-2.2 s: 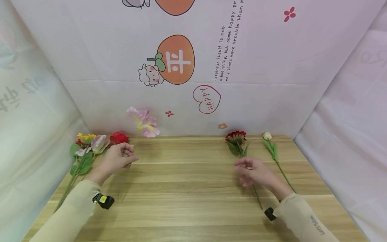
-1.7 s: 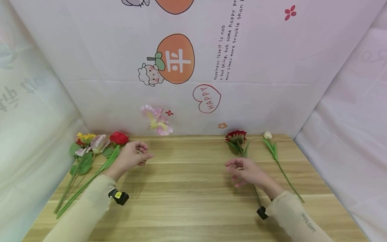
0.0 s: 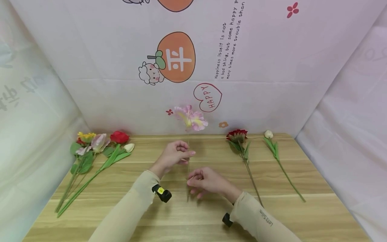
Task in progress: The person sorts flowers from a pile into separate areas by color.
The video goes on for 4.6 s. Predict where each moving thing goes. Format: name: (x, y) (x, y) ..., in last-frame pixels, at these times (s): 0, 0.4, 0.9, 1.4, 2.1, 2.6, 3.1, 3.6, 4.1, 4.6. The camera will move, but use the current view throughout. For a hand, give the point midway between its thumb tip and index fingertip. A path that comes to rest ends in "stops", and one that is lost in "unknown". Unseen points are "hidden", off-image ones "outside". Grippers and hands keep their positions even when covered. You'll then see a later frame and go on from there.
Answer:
pink and yellow flower: (189, 140) (188, 141) (190, 141) (192, 142) (194, 143) (199, 143) (201, 144) (202, 148) (202, 149) (203, 151)
left hand: (196, 152) (196, 147) (197, 147) (197, 148) (195, 149) (189, 152) (178, 154) (163, 155) (151, 157) (144, 161)
right hand: (191, 182) (192, 185) (194, 173) (195, 173) (197, 172) (201, 169) (205, 168) (206, 171) stops

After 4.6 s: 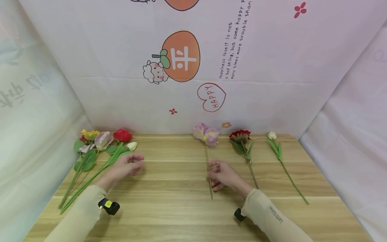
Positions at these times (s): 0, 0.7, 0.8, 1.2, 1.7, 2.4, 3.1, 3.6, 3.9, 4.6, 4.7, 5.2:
left hand: (147, 160) (143, 161) (143, 161) (142, 161) (133, 157) (109, 159) (109, 168) (110, 171) (111, 172) (104, 170) stops

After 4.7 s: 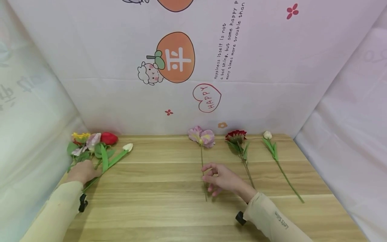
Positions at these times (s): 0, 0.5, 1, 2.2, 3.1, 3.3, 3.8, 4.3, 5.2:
red rose: (100, 151) (101, 152) (103, 153) (107, 153) (109, 127) (119, 129) (140, 131) (160, 136) (166, 141)
left hand: (100, 173) (101, 173) (101, 175) (99, 172) (109, 147) (119, 147) (144, 149) (164, 154) (171, 155)
right hand: (206, 175) (206, 175) (205, 175) (202, 175) (202, 174) (201, 174) (193, 177) (173, 180) (171, 180)

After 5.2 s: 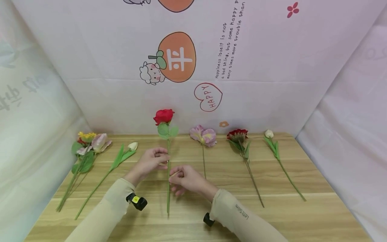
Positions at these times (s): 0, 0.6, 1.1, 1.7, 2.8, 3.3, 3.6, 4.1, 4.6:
red rose: (168, 140) (166, 141) (163, 143) (161, 152) stops
left hand: (172, 154) (170, 153) (155, 156) (118, 165) (75, 173) unknown
right hand: (173, 178) (170, 179) (164, 177) (163, 179) (167, 176) (169, 179) stops

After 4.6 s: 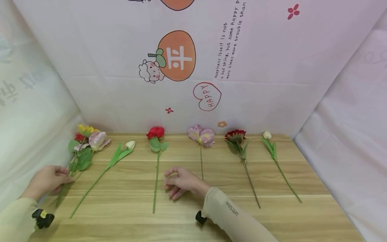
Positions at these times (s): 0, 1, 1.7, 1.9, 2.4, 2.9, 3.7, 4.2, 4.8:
yellow sunflower: (86, 135) (95, 126) (120, 119) (129, 118) (154, 111) (171, 112) (198, 129) (205, 128) (214, 127)
left hand: (75, 177) (87, 165) (116, 158) (125, 156) (150, 151) (166, 150) (191, 169) (197, 175) (198, 177)
right hand: (168, 179) (169, 179) (172, 179) (172, 180) (174, 175) (177, 163) (195, 148) (202, 147) (212, 146)

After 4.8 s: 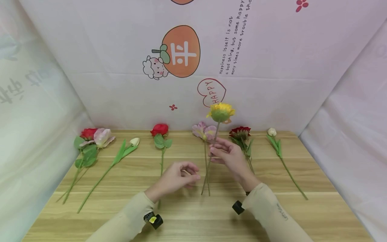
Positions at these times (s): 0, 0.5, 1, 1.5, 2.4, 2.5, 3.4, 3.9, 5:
yellow sunflower: (219, 124) (233, 124) (251, 127) (256, 135) (251, 140) stops
left hand: (203, 175) (184, 171) (162, 169) (146, 168) (130, 170) (130, 170) (125, 173) (114, 168) (115, 169)
right hand: (216, 143) (233, 142) (252, 144) (259, 149) (255, 156) (254, 157) (255, 157) (257, 156) (250, 156)

